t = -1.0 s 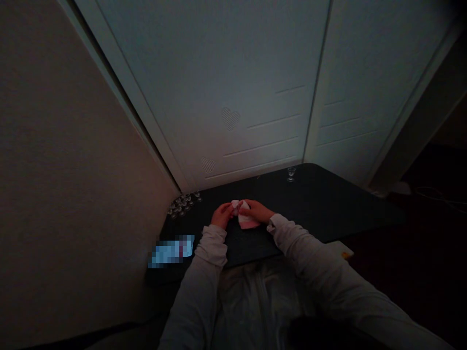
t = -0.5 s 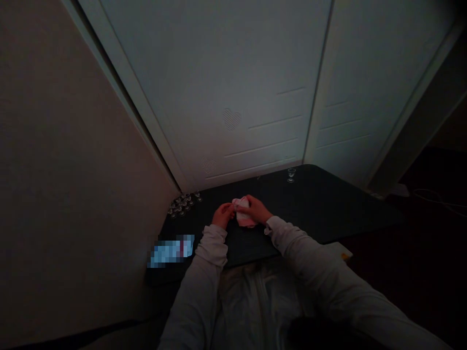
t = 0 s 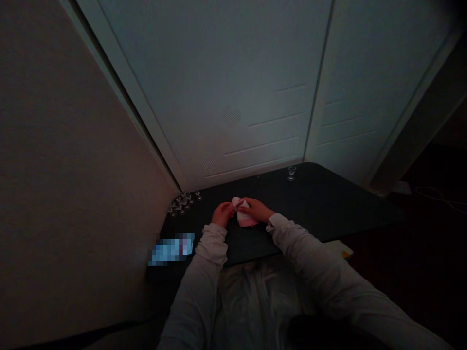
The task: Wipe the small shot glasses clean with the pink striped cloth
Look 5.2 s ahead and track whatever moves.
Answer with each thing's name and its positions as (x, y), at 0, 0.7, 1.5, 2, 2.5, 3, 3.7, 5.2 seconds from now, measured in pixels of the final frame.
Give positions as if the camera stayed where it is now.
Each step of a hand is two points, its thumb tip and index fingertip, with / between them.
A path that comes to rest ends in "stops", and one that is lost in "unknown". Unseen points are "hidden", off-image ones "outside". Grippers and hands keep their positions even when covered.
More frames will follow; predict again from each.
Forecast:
left hand: (233, 205)/(232, 204) (235, 209)/(231, 205) (237, 207)/(235, 208) (241, 214)/(239, 209) (240, 215)/(238, 207) (237, 208)/(236, 216) stops

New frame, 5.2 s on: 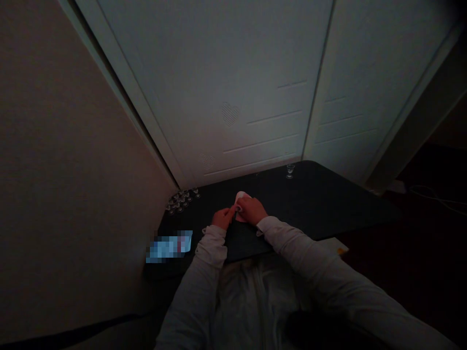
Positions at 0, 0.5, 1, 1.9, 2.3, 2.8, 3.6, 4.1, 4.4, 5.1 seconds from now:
left hand: (234, 207)/(234, 218) (238, 211)/(234, 216) (234, 208)/(232, 211) (234, 207)/(233, 212) (235, 207)/(233, 210) (235, 211)/(232, 207) stops
right hand: (239, 208)/(239, 206) (240, 209)/(239, 205) (239, 210)/(237, 206) (241, 205)/(240, 197) (241, 205)/(239, 197) (244, 196)/(239, 197) (241, 205)/(240, 202) (241, 203)/(239, 200) (246, 196)/(243, 196) (244, 197)/(241, 197)

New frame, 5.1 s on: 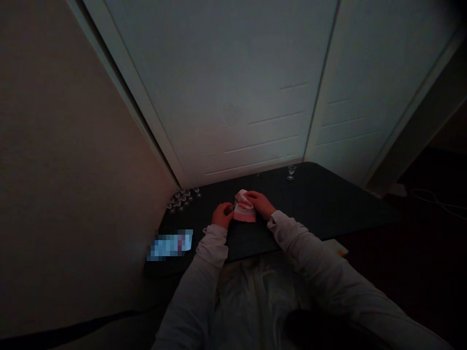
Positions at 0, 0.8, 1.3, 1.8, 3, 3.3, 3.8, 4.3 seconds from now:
small clear stemmed shot glass: (235, 206) (236, 207) (236, 198) (242, 190) (235, 205) stops
left hand: (234, 213)/(233, 206) (235, 213)/(234, 207) (241, 215)/(239, 213) (236, 207)/(237, 203) (235, 210)/(232, 203) (236, 211)/(233, 203) stops
right hand: (245, 197)/(242, 197) (244, 199)/(243, 203) (249, 193)/(245, 193) (255, 187)/(252, 189) (242, 201)/(241, 201) (241, 204)/(241, 201) (241, 206)/(244, 203) (243, 200)/(241, 201)

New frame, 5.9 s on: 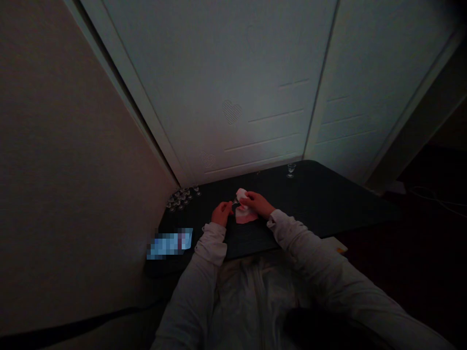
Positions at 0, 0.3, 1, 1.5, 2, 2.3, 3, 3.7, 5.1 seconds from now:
left hand: (231, 202)/(232, 208) (231, 203)/(232, 208) (238, 210)/(235, 204) (238, 209)/(235, 205) (235, 207)/(232, 204) (234, 208)/(231, 203) (235, 207)/(232, 204) (238, 208)/(234, 205) (233, 204)/(230, 203)
right hand: (242, 201)/(241, 201) (243, 197)/(241, 199) (237, 205)/(237, 208) (237, 205)/(238, 209) (249, 190)/(245, 195) (241, 202)/(237, 201) (240, 209)/(239, 203) (242, 204)/(243, 198) unknown

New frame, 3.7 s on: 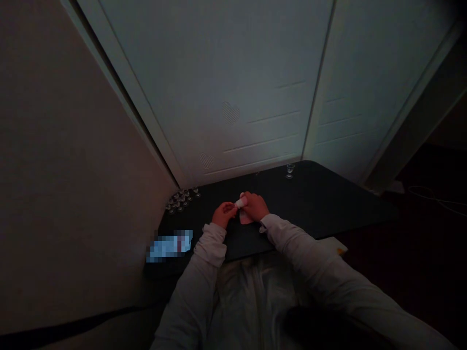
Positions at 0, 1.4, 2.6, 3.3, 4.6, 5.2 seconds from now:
left hand: (237, 209)/(234, 206) (232, 205)/(230, 204) (231, 204)/(230, 204) stops

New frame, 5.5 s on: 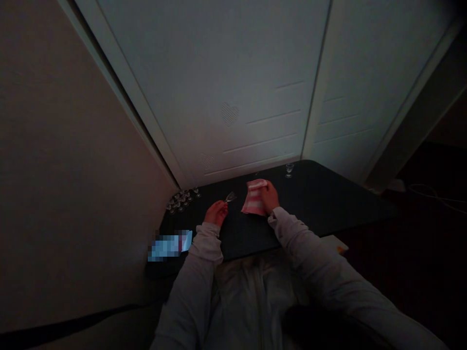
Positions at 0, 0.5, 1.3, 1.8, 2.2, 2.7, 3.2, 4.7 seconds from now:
pink striped cloth: (255, 197) (241, 210) (241, 211) (241, 213) (243, 214) stops
small clear stemmed shot glass: (230, 197) (231, 202) hidden hidden hidden hidden hidden (235, 207)
left hand: (224, 204)/(222, 202) (230, 208)/(229, 205) (233, 209)/(232, 204) (228, 206)/(228, 204) (229, 205)/(229, 205) (232, 207)/(232, 206) (235, 210)/(233, 208) (232, 204)/(231, 205)
right hand: (262, 186)/(256, 182) (240, 201)/(232, 196) (241, 199)/(239, 203) (235, 210)/(240, 206) (241, 210)/(240, 205) (246, 208)/(238, 201) (242, 210)/(238, 198) (242, 211)/(240, 203)

